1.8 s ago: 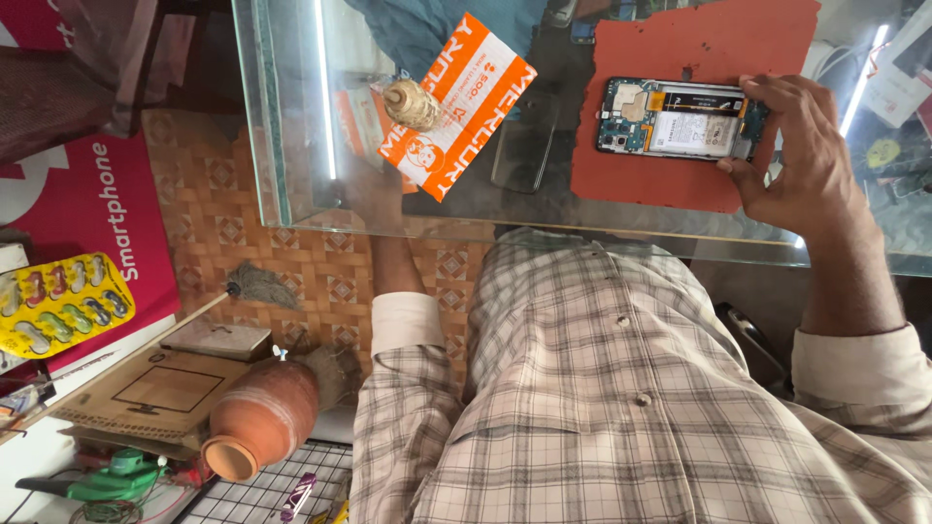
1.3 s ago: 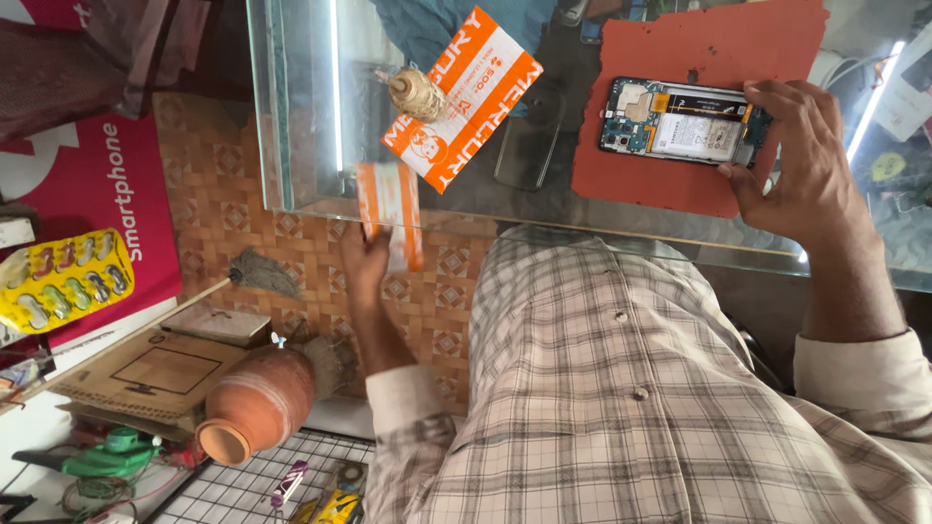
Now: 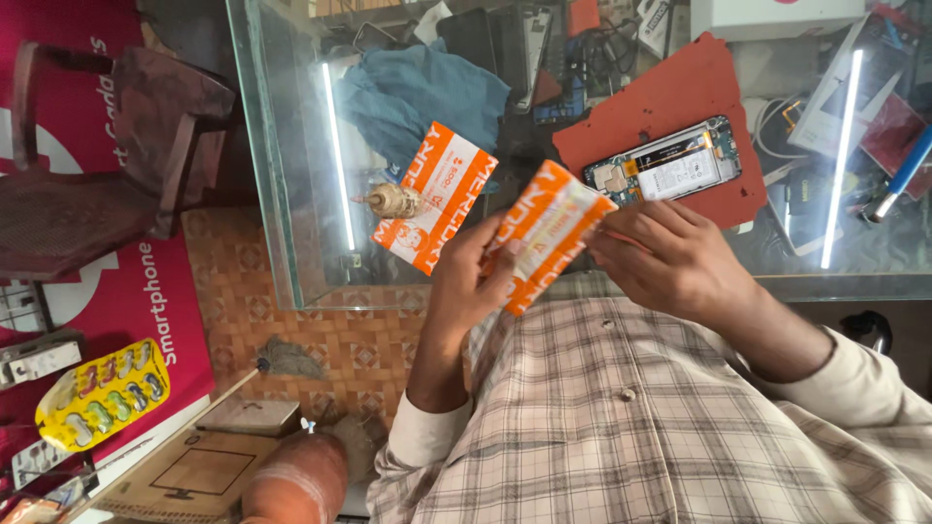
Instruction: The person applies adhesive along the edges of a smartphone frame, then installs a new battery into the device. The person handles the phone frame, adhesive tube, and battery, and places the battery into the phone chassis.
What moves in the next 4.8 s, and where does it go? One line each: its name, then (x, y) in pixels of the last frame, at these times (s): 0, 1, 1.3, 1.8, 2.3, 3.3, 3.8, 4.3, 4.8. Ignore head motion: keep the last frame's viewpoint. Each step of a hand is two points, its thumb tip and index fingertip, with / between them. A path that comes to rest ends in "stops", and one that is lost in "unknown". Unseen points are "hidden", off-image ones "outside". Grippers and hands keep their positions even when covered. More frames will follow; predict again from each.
orange and white paper sleeve: (548, 237) (620, 279) (540, 318) (543, 217) (550, 231) (566, 236) (511, 246) (506, 248) (498, 258)
open smartphone chassis with battery: (663, 166) (663, 166) (663, 166) (663, 166) (670, 164) (669, 131) stops
red work mat: (664, 148) (664, 148) (664, 148) (664, 148) (664, 155) (676, 128) stops
grey phone back cover: hidden (698, 277) (533, 383) (576, 196) (582, 218) (621, 229) (603, 217) (619, 210) (644, 194)
left hand: (516, 240)/(520, 215) (610, 324)/(556, 199) (611, 301)/(556, 238) (561, 249)/(516, 173) (570, 271)/(540, 179) (578, 274)/(581, 187) (542, 272)/(523, 198) (534, 272)/(512, 198) (521, 280)/(498, 209)
right hand: (612, 259)/(598, 239) (570, 204)/(580, 185) (621, 200)/(625, 173) (902, 177)/(889, 160) (670, 202)/(675, 137) (629, 229)/(631, 220) (677, 199)/(670, 192) (697, 194)/(692, 186) (733, 179)/(728, 173)

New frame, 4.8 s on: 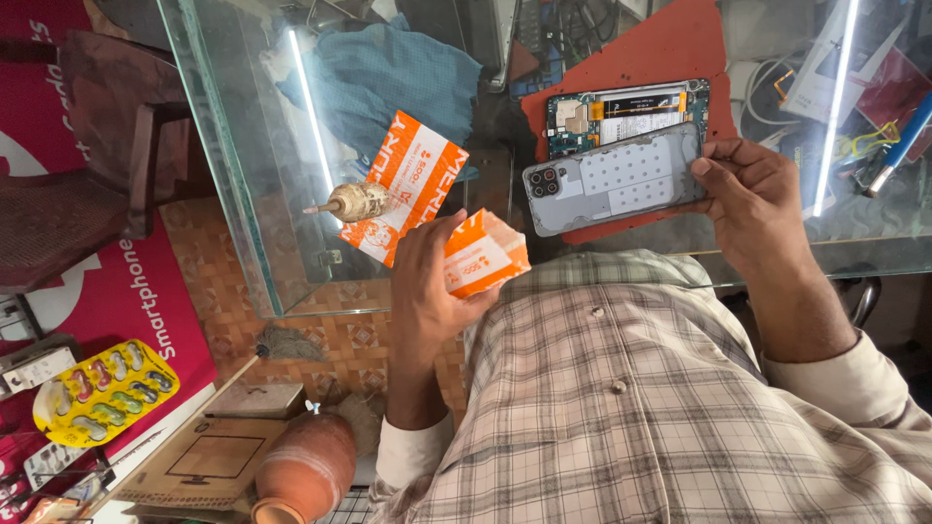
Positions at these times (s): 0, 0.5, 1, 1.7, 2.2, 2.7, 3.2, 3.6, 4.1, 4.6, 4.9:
orange and white paper sleeve: (466, 262) (469, 289) (470, 251) (461, 246) (461, 246) (461, 246) (461, 246) (461, 246) (461, 246) (458, 254) (473, 259)
grey phone back cover: (615, 180) (610, 181) (621, 171) (608, 186) (620, 168) (665, 203) (658, 205) (651, 203) stops
left hand: (492, 282)/(459, 214) (510, 301)/(450, 258) (506, 276)/(471, 199) (532, 198)/(523, 203) (490, 193)/(493, 197) (496, 211)/(492, 204) (540, 216)/(524, 206) (533, 212)/(524, 217) (531, 208)/(513, 202) (515, 252)/(450, 191) (516, 275)/(457, 219)
right hand: (703, 161)/(699, 155) (698, 161)/(693, 152) (716, 153)/(710, 150) (694, 177)/(696, 167) (708, 158)/(711, 148) (749, 184)/(748, 182) (699, 171)/(710, 167) (542, 180)/(543, 172) (540, 149)/(551, 145) (544, 137)/(550, 126) (528, 194)/(532, 181)

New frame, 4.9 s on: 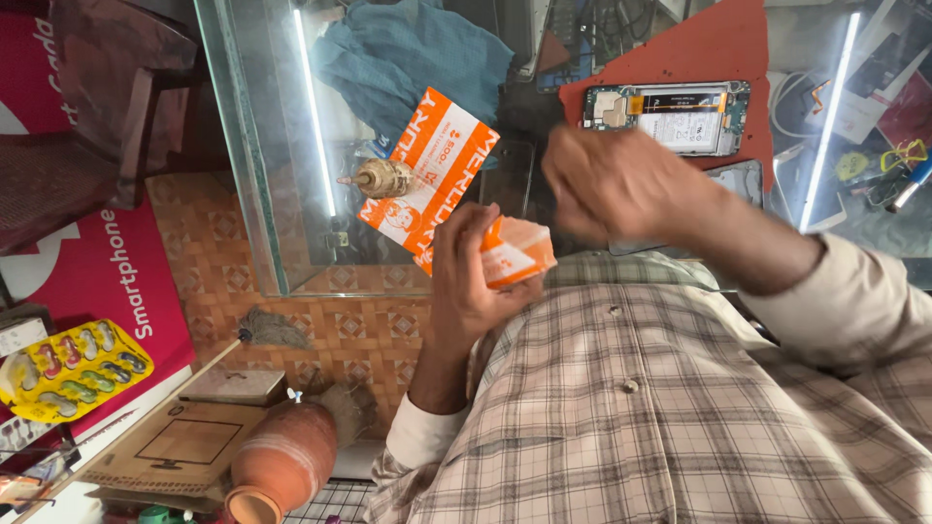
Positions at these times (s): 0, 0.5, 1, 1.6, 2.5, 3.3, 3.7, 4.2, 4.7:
orange and white paper sleeve: (495, 252) (507, 262) (491, 261) (496, 256) (485, 208) (475, 208) (500, 216) (525, 233) (508, 226)
grey phone back cover: (684, 207) (684, 207) (684, 207) (684, 207) (682, 223) (658, 215) stops
left hand: (541, 270)/(490, 207) (562, 277)/(504, 224) (538, 281)/(460, 221) (537, 269)/(479, 214) (556, 221)/(492, 142) (556, 239)/(477, 140) (532, 232)/(496, 167) (561, 249)/(515, 186) (573, 253)/(533, 170)
right hand: (563, 188)/(569, 175) (557, 272)/(543, 249) (575, 207)/(570, 196) (562, 210)/(569, 198) (698, 264)/(705, 184) (624, 195)/(619, 186) (619, 181)/(629, 177) (631, 220)/(621, 197) (641, 249)/(663, 171)

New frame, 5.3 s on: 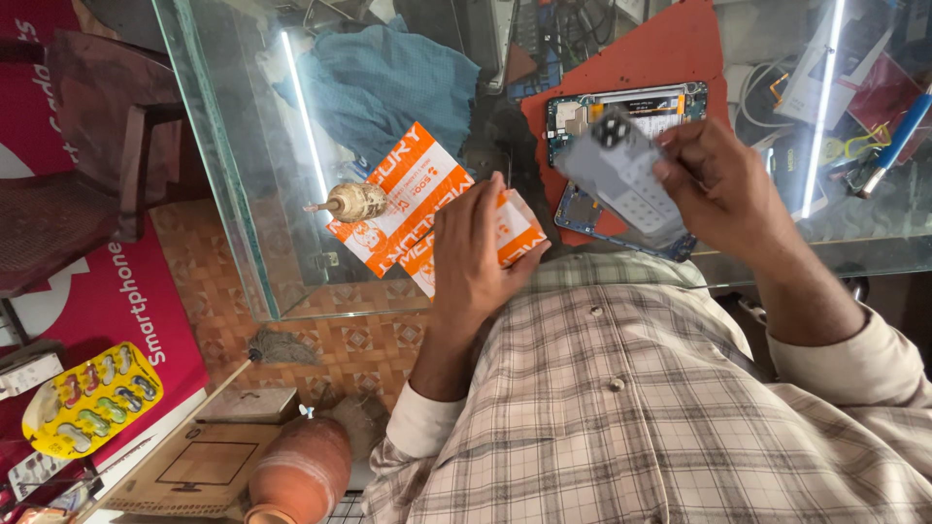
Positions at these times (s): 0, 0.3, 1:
orange and white paper sleeve: (478, 245) (452, 224) (461, 220)
grey phone back cover: (629, 175) (520, 194) (457, 180)
dark blue phone midframe: (623, 224) (623, 224) (636, 202)
left hand: (545, 241)/(493, 176) (505, 213)/(425, 176) (511, 207)/(435, 168)
right hand: (655, 171)/(662, 141) (549, 208)/(555, 153) (596, 204)/(594, 193)

